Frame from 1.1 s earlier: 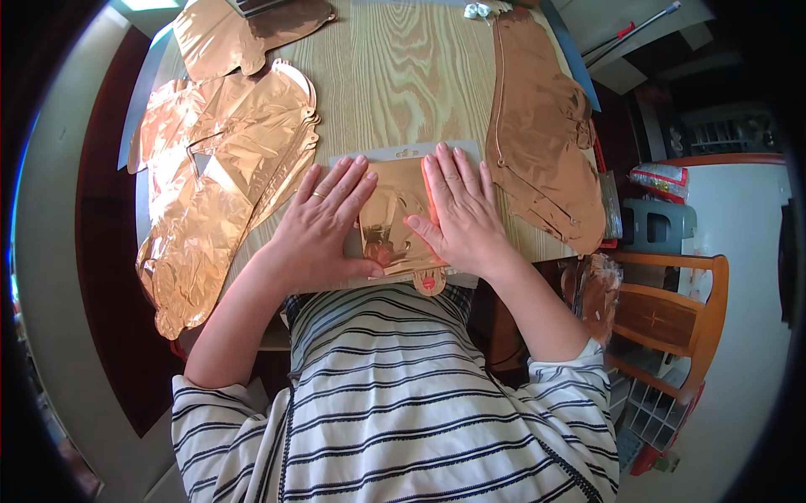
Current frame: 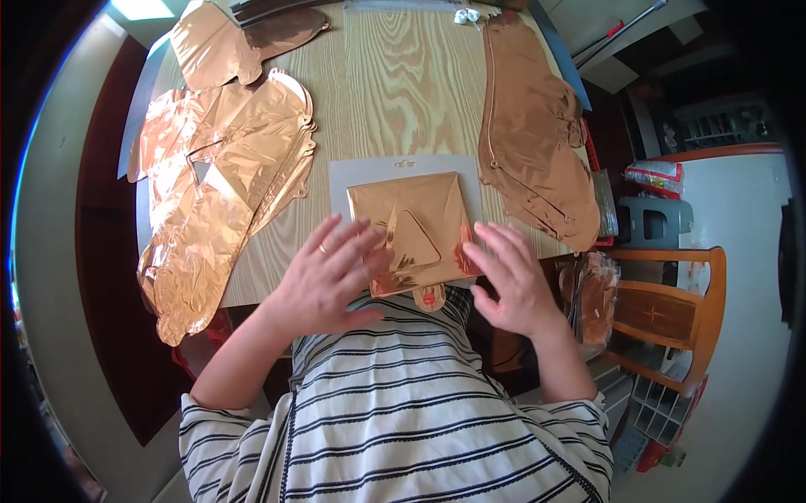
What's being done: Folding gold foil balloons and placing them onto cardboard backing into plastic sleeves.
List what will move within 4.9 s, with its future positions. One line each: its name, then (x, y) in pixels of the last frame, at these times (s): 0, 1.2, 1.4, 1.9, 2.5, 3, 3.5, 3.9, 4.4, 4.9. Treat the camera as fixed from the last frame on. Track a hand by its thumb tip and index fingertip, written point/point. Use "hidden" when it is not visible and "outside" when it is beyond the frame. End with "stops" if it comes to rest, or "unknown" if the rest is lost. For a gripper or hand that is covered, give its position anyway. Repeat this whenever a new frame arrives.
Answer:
folded gold foil balloon: (409, 234) (404, 231) (404, 231) (410, 240) (417, 241) (418, 245) (413, 247) (418, 205) (415, 209) (424, 217)
left hand: (375, 298)/(387, 247) (370, 272)/(379, 251) (365, 243)/(372, 222) (362, 244)/(369, 220) (326, 207)/(333, 175) (353, 199)/(341, 174) (357, 197)/(348, 167) (344, 180)/(332, 128) (376, 257)/(379, 215) (381, 264)/(385, 219)
right hand: (481, 280)/(470, 244) (461, 261)/(456, 245) (458, 263)/(453, 250) (489, 225)/(459, 239) (463, 218)/(456, 229) (468, 222)/(453, 229) (468, 217)/(459, 221) (482, 178)/(470, 187) (460, 192)/(455, 201) (489, 270)/(502, 272)

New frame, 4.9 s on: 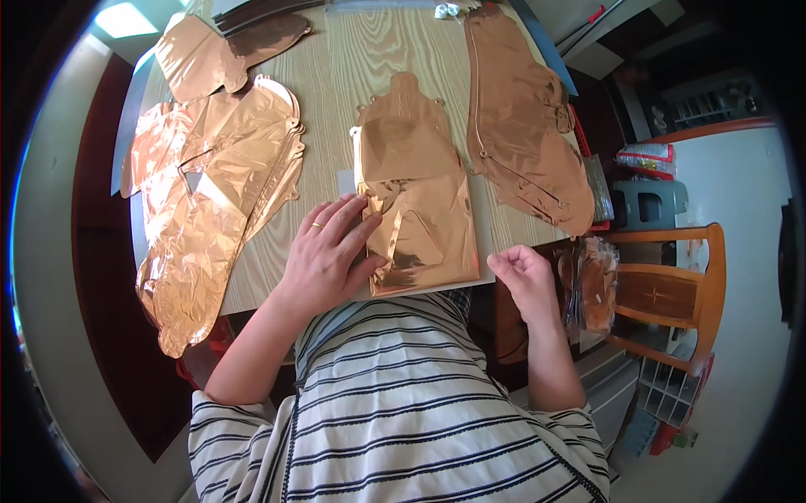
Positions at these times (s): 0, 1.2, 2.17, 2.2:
folded gold foil balloon: (417, 211) (403, 274) (405, 291) (406, 292)
gray cardboard backing card: (413, 229) (404, 307) (407, 320) (407, 320)
left hand: (377, 261)/(378, 216) (358, 271)/(324, 201) (339, 304)/(343, 268) (339, 305)/(343, 270)
right hand: (486, 260)/(500, 262) (467, 268)/(473, 211) (479, 298)/(473, 257) (478, 299)/(473, 258)

